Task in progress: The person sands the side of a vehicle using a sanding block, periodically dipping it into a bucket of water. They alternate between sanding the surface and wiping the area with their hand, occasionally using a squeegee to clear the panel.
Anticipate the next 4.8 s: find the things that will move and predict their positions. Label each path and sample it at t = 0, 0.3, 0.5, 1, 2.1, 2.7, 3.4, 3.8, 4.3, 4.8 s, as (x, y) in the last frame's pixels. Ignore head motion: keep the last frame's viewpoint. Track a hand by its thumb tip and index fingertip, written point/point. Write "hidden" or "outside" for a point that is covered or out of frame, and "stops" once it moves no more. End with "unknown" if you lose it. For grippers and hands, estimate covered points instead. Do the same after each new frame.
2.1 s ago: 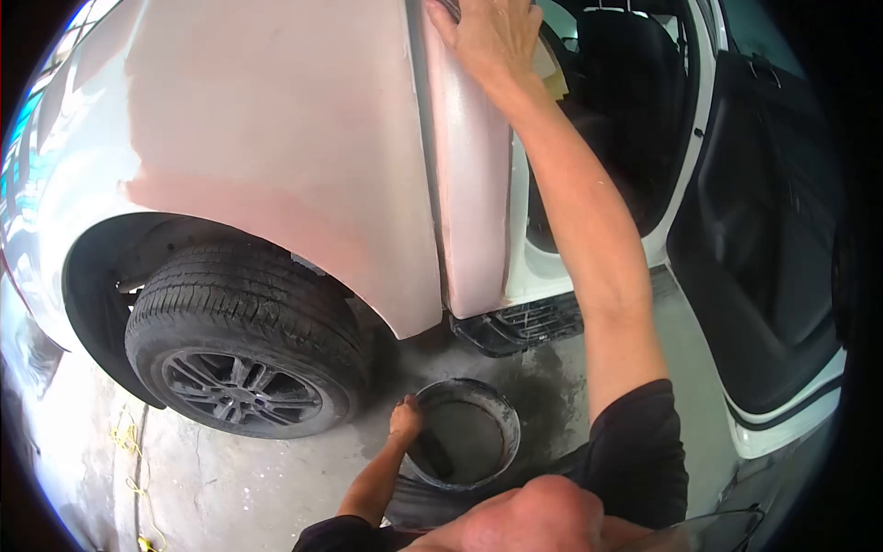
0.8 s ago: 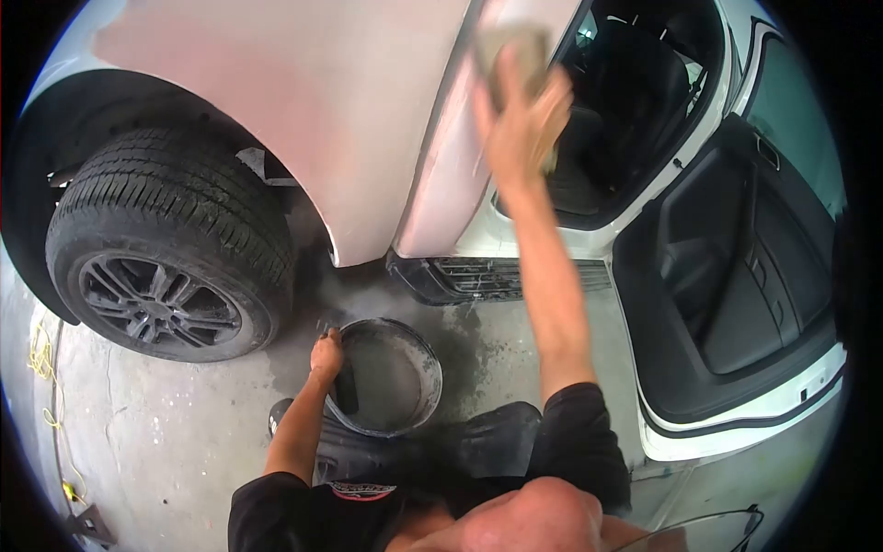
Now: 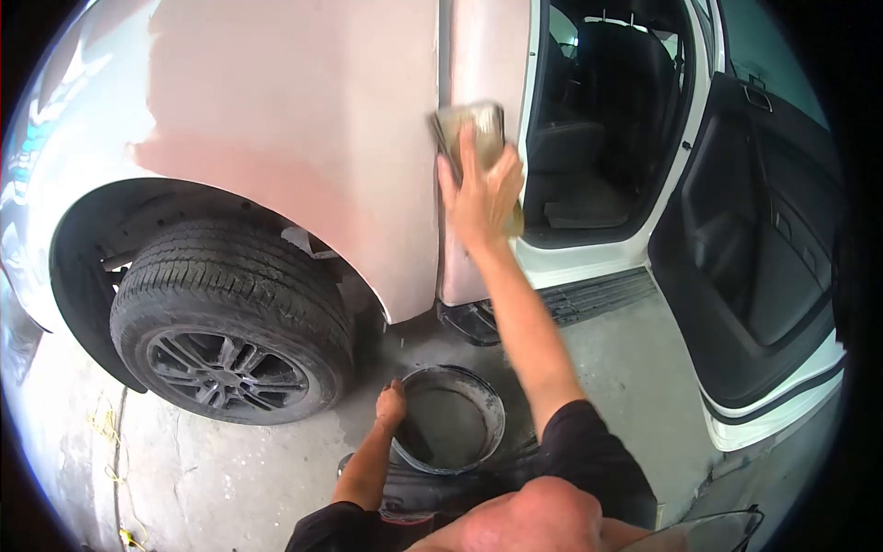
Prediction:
sanding block wrapped in tan sandpaper: (479, 163) (505, 94) (496, 131) (505, 93) (540, 78) (484, 171) (503, 114) (494, 135) (497, 124) (501, 103)
right hand: (441, 154)/(462, 114) (460, 83)/(481, 41) (454, 124)/(467, 82) (458, 87)/(471, 42) (465, 36)/outside (455, 183)/(454, 145) (462, 119)/(462, 76) (455, 138)/(461, 94) (459, 130)/(458, 83) (461, 110)/(456, 64)

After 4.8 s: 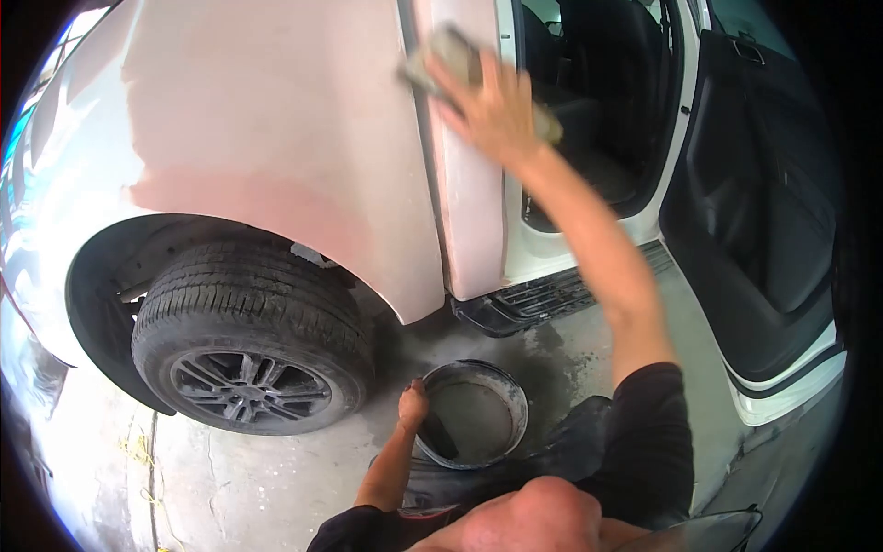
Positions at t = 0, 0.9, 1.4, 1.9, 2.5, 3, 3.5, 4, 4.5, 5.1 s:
sanding block wrapped in tan sandpaper: (476, 91) (493, 190) (492, 172) (489, 143) (470, 44) (482, 106) (482, 116) (489, 70) (472, 20) (492, 318)
left hand: (419, 386)/(418, 385) (423, 387)/(421, 384) (423, 386)/(421, 384) (422, 387)/(420, 387) (420, 385)/(419, 386) (420, 384)/(419, 384) (421, 385)/(418, 385) (421, 385)/(418, 383) (423, 384)/(421, 382) (463, 284)/(462, 252)
right hand: (438, 105)/(422, 60) (464, 202)/(451, 178) (465, 178)/(451, 144) (456, 154)/(450, 114) (427, 53)/(422, 7) (453, 126)/(438, 93) (453, 134)/(438, 101) (447, 87)/(438, 42) (454, 50)/(452, 2) (476, 340)/(479, 299)

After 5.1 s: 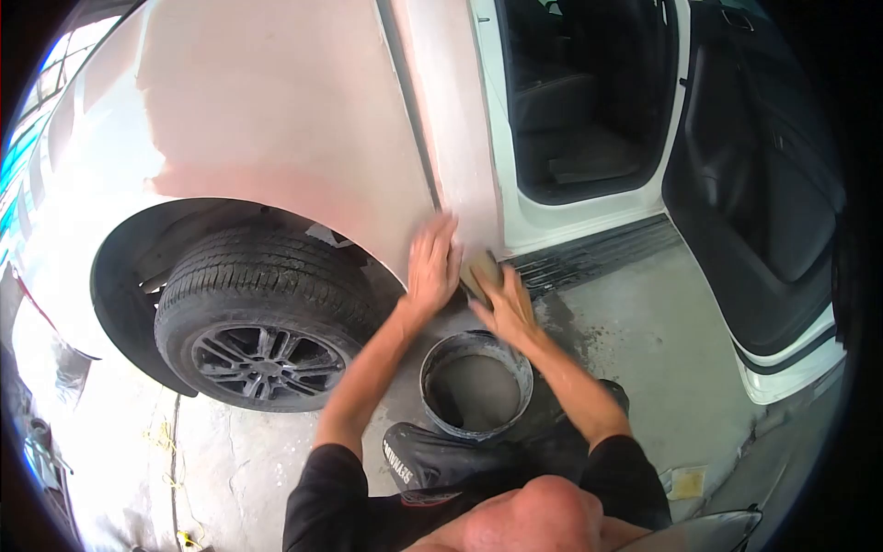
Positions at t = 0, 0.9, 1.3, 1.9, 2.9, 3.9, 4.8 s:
sanding block wrapped in tan sandpaper: (488, 283) (492, 378) (496, 380) (495, 379) (489, 385) (460, 417) (471, 139)
left hand: (457, 249)/(453, 219) (491, 63)/(463, 9) (497, 161)/(463, 118) (491, 14)/outside (489, 355)/(474, 362) (487, 397)/(480, 386) (490, 157)/(499, 120)
right hand: (474, 305)/(475, 264) (485, 357)/(483, 356) (489, 354)/(482, 354) (488, 353)/(486, 351) (487, 350)/(485, 351) (499, 352)/(503, 334) (500, 351)/(504, 335)

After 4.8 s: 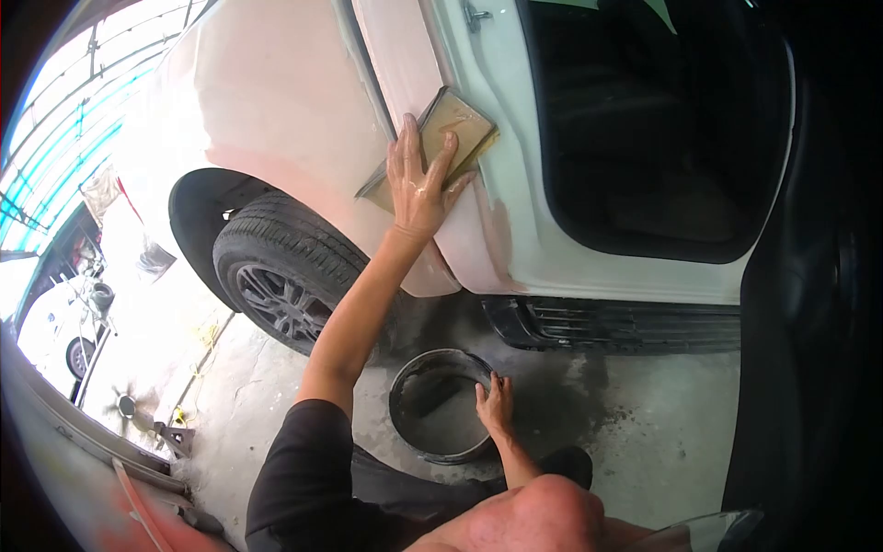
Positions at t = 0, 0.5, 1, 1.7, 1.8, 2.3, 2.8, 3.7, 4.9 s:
sanding block wrapped in tan sandpaper: (430, 152) (339, 53) (362, 64) (426, 119) (452, 135) (451, 137) (442, 105) (433, 178) (417, 91)
left hand: (467, 174)/(456, 132) outside (439, 23)/outside (468, 124)/(456, 91) (477, 163)/(475, 131) (475, 168)/(490, 142) (463, 134)/(477, 102) (451, 215)/(444, 167) (434, 368)/(421, 353)
right hand: (478, 385)/(494, 372) (479, 387)/(492, 373) (476, 390)/(487, 380) (474, 392)/(485, 382) (476, 393)/(488, 383) (475, 396)/(486, 386) (475, 390)/(486, 381) (449, 209)/(408, 181) (416, 117)/(391, 80)

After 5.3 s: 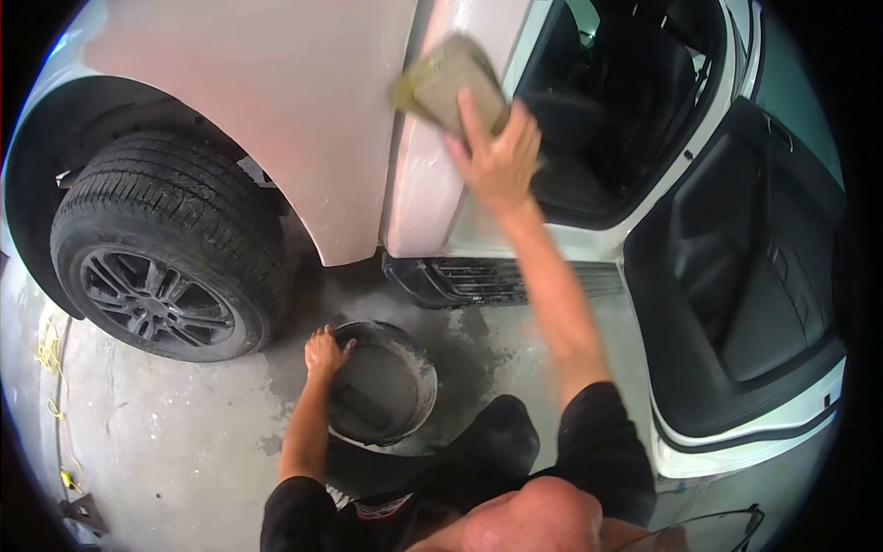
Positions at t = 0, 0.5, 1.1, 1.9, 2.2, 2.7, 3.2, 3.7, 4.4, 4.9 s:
sanding block wrapped in tan sandpaper: (466, 108) (471, 108) outside (499, 32) outside outside outside outside outside outside
right hand: (445, 135)/(455, 92) (445, 136)/(452, 91) outside (457, 41)/outside outside outside outside outside outside outside

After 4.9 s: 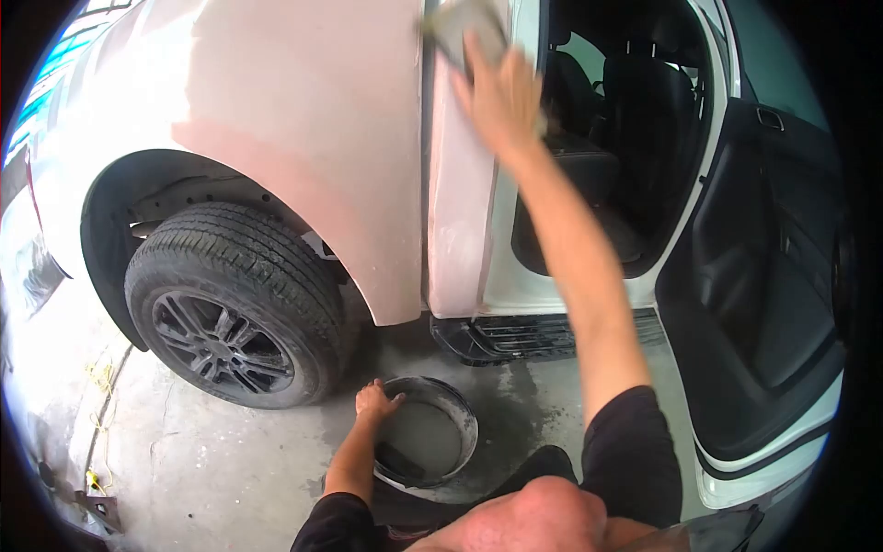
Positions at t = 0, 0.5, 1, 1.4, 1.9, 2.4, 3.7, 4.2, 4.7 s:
sanding block wrapped in tan sandpaper: (483, 58) (478, 79) (473, 97) (553, 75) (504, 93) (483, 100) (570, 52) hidden hidden
right hand: (455, 75)/(468, 32) (455, 97)/(464, 58) (452, 124)/(458, 78) (462, 49)/(477, 10) (450, 90)/(458, 55) (460, 119)/(464, 77) (494, 27)/outside (492, 9)/outside (500, 5)/outside

